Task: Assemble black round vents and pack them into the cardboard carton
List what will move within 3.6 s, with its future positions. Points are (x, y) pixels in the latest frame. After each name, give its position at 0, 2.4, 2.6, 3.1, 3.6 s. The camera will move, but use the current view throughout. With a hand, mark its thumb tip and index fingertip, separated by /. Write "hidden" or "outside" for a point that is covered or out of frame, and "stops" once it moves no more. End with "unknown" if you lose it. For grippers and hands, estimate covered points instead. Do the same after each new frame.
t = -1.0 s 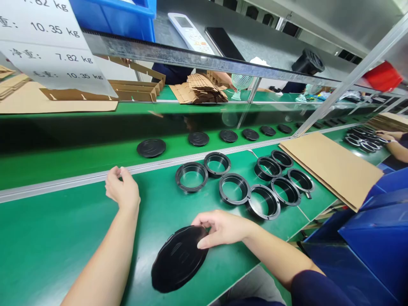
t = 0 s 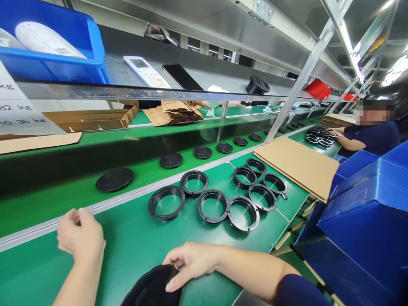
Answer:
right hand: outside/(160, 280) outside/(160, 290) outside/(159, 291) stops

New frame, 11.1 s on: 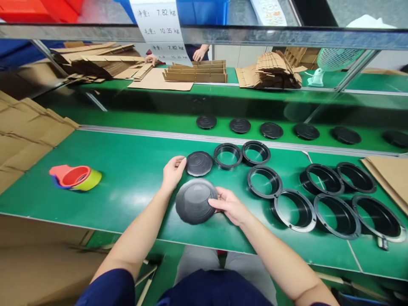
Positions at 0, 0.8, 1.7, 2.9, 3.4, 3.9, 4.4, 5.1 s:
black round louvered vent: (196, 201) (206, 192) (208, 203) (210, 213) stops
black round louvered vent: (206, 122) (201, 122) (167, 174) stops
left hand: (186, 161)/(184, 160) (194, 117)/(193, 119) (182, 195)/(209, 195) (185, 202)/(214, 201) (187, 200)/(214, 199) stops
right hand: (207, 205)/(205, 199) (222, 186)/(212, 187) (218, 220)/(218, 203) (237, 217)/(218, 207) (235, 214)/(217, 206) (236, 210)/(218, 202) (237, 207)/(218, 200) (247, 217)/(229, 192)

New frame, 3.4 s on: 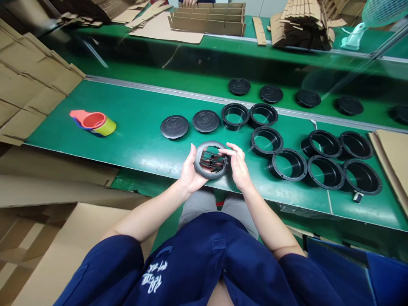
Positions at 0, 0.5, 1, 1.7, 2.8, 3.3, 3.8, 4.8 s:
black round louvered vent: (212, 161) (211, 161) (212, 161) (212, 161) (236, 157) (213, 155) (209, 158) (138, 136)
black round louvered vent: (239, 86) (239, 86) (239, 86) (239, 86) (239, 86) (239, 86) (239, 86) (194, 86)
black flanged vent ring: (235, 116) (235, 116) (235, 116) (235, 116) (221, 147) (148, 146) stops
left hand: (193, 144)/(216, 147) (193, 143)/(214, 146) (194, 144)/(215, 146) (195, 145)/(215, 148) (221, 150)/(214, 156) (194, 164)/(197, 174) (187, 160)/(190, 166) (158, 128)/(150, 110)
right hand: (234, 155)/(219, 152) (235, 153)/(220, 150) (237, 153)/(220, 149) (244, 159)/(231, 141) (222, 175)/(236, 141) (203, 179)/(206, 142) (201, 162)/(203, 141) (201, 95)/(207, 103)

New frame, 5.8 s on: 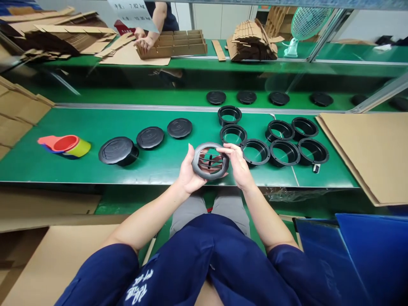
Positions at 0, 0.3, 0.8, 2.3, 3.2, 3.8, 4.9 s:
black round louvered vent: (210, 162) (211, 162) (230, 129) (173, 147) stops
black round louvered vent: (216, 98) (216, 98) (216, 98) (192, 96) (229, 160) (229, 164) (236, 143)
left hand: (191, 143)/(214, 147) (198, 144)/(220, 149) (205, 131)/(212, 136) (177, 138)/(180, 130) (217, 145)/(231, 145) (224, 148)/(237, 149) (233, 165)/(241, 153)
right hand: (234, 151)/(217, 149) (209, 180)/(211, 155) (224, 141)/(235, 117) (195, 97)/(204, 102) (249, 152)/(233, 152) (220, 190)/(224, 152) (229, 121)/(229, 113)

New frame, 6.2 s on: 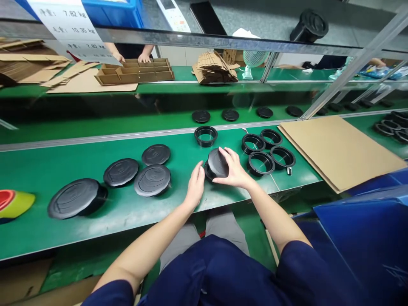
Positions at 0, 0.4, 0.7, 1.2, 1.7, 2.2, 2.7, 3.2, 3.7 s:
black round louvered vent: (218, 163) (203, 173) (209, 172) (209, 173) (207, 171) (216, 164) (212, 166) (212, 165) (200, 165)
black round louvered vent: (201, 116) (201, 116) (201, 116) (201, 116) (201, 116) (201, 116) (201, 116) (201, 116) (180, 112)
left hand: (202, 166)/(204, 161) (193, 163)/(201, 153) (194, 161)/(202, 152) (191, 161)/(202, 153) (190, 161)/(201, 154) (192, 164)/(198, 156) (194, 168)/(194, 163) (208, 178)/(209, 166) (196, 178)/(200, 173)
right hand: (212, 185)/(218, 150) (216, 181)/(208, 162) (229, 166)/(210, 161) (231, 164)/(212, 163) (229, 169)/(210, 159) (205, 188)/(207, 156) (207, 182)/(208, 156) (205, 152)/(204, 142) (183, 110)/(187, 112)

